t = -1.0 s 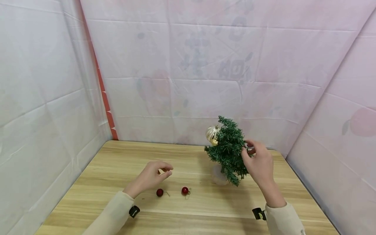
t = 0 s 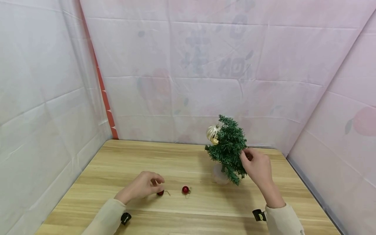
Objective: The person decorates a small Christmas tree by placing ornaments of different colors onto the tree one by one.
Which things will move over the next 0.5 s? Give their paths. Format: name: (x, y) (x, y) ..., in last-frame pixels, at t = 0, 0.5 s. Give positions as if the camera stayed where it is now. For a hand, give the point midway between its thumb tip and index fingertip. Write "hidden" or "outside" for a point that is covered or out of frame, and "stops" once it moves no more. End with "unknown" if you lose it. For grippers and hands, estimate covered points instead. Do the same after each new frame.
left hand: (167, 188) (168, 196)

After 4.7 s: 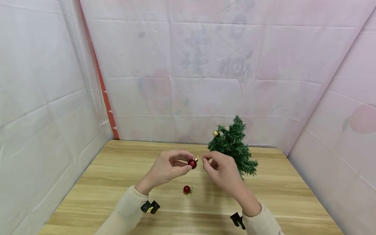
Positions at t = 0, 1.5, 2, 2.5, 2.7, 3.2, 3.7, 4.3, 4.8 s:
small red ball ornament: (192, 164) (212, 166) (214, 168) (212, 169) (214, 169) (217, 164) (217, 160) (219, 159) (220, 157)
left hand: (196, 165) (218, 164) (220, 162) (222, 160) (222, 160) (222, 156) (223, 153) (226, 149) (228, 148)
right hand: (206, 162) (218, 162) (220, 161) (223, 160) (224, 160) (224, 159) (226, 156) (231, 152) (233, 151)

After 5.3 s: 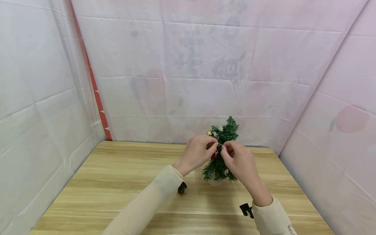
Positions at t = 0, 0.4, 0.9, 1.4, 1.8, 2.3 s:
left hand: (223, 146) (222, 144) (220, 149) (220, 150) (216, 151) (209, 153)

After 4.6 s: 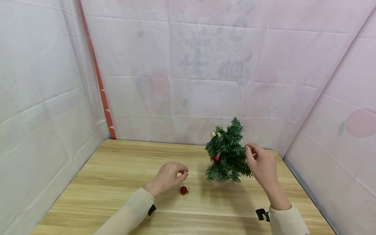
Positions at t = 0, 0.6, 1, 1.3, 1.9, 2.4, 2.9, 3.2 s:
small red ball ornament: (184, 190) (184, 190) (184, 190) (184, 190) (183, 190) (184, 191) (191, 196) (197, 201)
left hand: (191, 176) (191, 182) (190, 188) (189, 190) (189, 194) (190, 194) (196, 199) (202, 202)
right hand: (252, 148) (252, 150) (251, 151) (251, 152) (250, 154) stops

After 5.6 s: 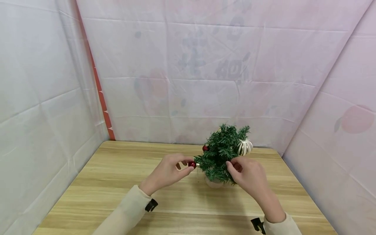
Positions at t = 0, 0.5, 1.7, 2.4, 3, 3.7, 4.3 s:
small red ball ornament: (192, 164) (200, 160) (205, 159) (203, 163) (209, 169) (213, 178) hidden
left hand: (198, 168) (205, 164) (211, 162) (209, 165) (215, 171) (224, 168) (229, 161)
right hand: (233, 167) (231, 165) (216, 171) (223, 166) (224, 166) (224, 165) (231, 162)

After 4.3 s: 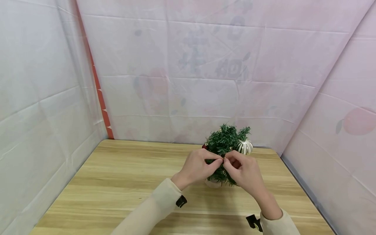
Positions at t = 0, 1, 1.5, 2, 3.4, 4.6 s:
small red ball ornament: hidden hidden (219, 170) (218, 169) (218, 168) (212, 170)

